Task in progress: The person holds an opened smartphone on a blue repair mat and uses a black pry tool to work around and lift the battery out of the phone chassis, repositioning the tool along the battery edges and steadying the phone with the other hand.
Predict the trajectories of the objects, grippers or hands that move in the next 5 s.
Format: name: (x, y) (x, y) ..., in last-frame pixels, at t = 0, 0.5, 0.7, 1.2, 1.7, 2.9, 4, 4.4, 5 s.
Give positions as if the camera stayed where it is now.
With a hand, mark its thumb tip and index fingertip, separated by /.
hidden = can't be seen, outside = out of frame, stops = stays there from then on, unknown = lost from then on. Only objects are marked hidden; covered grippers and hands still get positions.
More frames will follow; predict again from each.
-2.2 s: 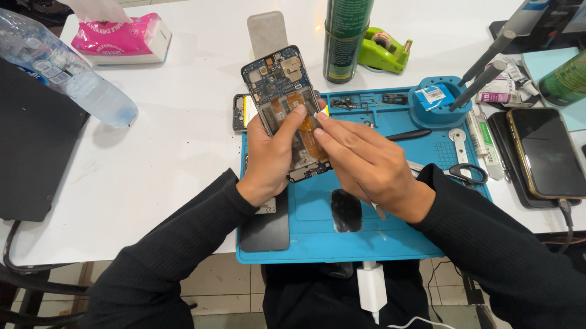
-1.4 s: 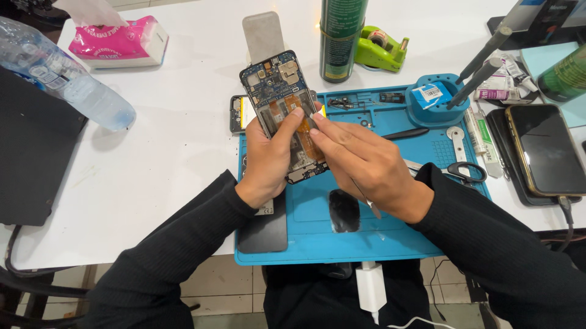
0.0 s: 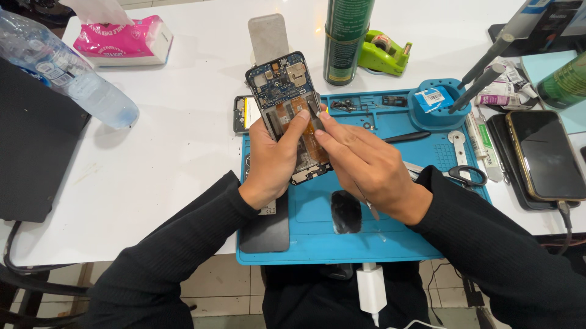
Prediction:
opened smartphone chassis with exposed circuit board: (289, 117) (288, 116) (289, 117) (286, 116) (290, 118) (315, 135) (314, 143) (304, 133) (314, 134)
thin dark metal pry tool: (345, 165) (345, 164) (345, 165) (344, 170) (344, 167) (398, 93) (412, 77) (405, 83) (369, 112)
left hand: (303, 115)/(310, 104) (304, 115)/(311, 104) (305, 114)/(312, 103) (304, 117)/(311, 106) (308, 118)/(316, 107) (322, 123)/(301, 89) (333, 144)/(324, 125) (313, 118)/(308, 95) (325, 139)/(321, 108)
right hand: (333, 147)/(322, 130) (332, 145)/(323, 128) (333, 146)/(323, 128) (335, 147)/(326, 130) (335, 144)/(325, 125) (365, 102)/(363, 93) (379, 87)/(378, 80) (368, 100)/(362, 99) (346, 140)/(342, 137)

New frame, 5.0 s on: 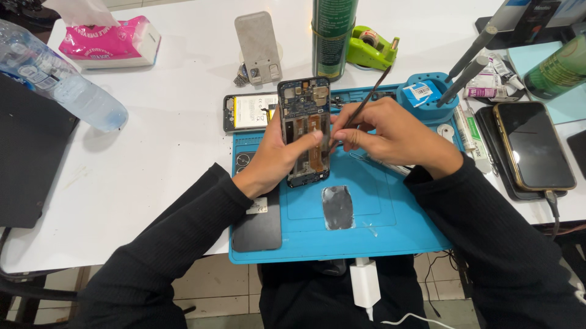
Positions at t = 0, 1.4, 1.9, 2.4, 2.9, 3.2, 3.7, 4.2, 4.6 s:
left hand: (317, 136)/(313, 106) (331, 161)/(321, 123) (333, 162)/(320, 117) (334, 161)/(320, 118) (332, 160)/(318, 118) (331, 161)/(317, 118) (334, 160)/(325, 127) (332, 161)/(329, 138) (330, 163)/(330, 136)
right hand: (337, 136)/(334, 134) (342, 127)/(338, 123) (344, 125)/(340, 125) (343, 128)/(340, 126) stops

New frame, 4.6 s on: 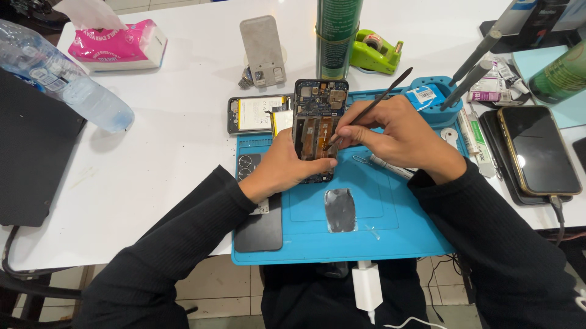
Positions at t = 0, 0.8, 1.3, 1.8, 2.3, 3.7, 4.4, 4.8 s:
thin dark metal pry tool: (370, 107) (354, 115) (354, 117) (354, 117) (350, 123) (346, 119) (345, 122) (349, 118)
left hand: (333, 166)/(333, 138) (296, 168)/(332, 140) (321, 158)/(335, 143) (320, 158)/(334, 142) (317, 157)/(333, 142) (320, 158)/(333, 146) stops
right hand: (343, 132)/(339, 130) (334, 142)/(332, 144) (335, 145)/(331, 146) (334, 143)/(330, 146) (333, 147)/(329, 147) (329, 143)/(327, 150) (329, 147)/(327, 152) (330, 143)/(329, 151)

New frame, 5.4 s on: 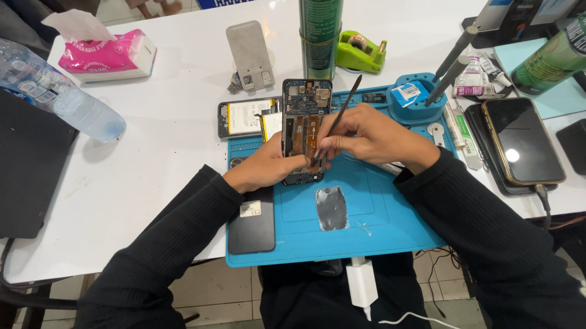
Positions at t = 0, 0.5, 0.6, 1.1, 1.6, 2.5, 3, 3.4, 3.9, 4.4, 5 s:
opened smartphone chassis with exposed circuit board: (305, 131) (306, 131) (306, 131) (307, 131) (307, 130) (307, 130) (308, 130) (308, 129) (301, 124) (289, 120) (277, 121)
thin dark metal pry tool: (339, 118) (342, 122) (344, 121) (346, 118) (345, 116) (338, 118) (347, 109) (351, 111) (379, 100) (385, 112) (378, 112)
left hand: (312, 159)/(326, 145) (312, 158)/(326, 141) (312, 157)/(326, 139) (315, 156)/(327, 140) (316, 156)/(329, 140) (313, 159)/(322, 143) (318, 155)/(331, 137) (320, 155)/(333, 135) (318, 156)/(330, 131) (304, 155)/(319, 126) (296, 154)/(310, 118)
right hand: (321, 144)/(321, 150) (326, 149)/(321, 151) (327, 149)/(322, 150) (329, 148)/(326, 149) (327, 144)/(323, 146) (325, 143)/(323, 148) (330, 134)/(329, 137) (332, 138)/(330, 140) (350, 137)/(345, 134) (352, 144)/(345, 136) (347, 142)/(343, 137)

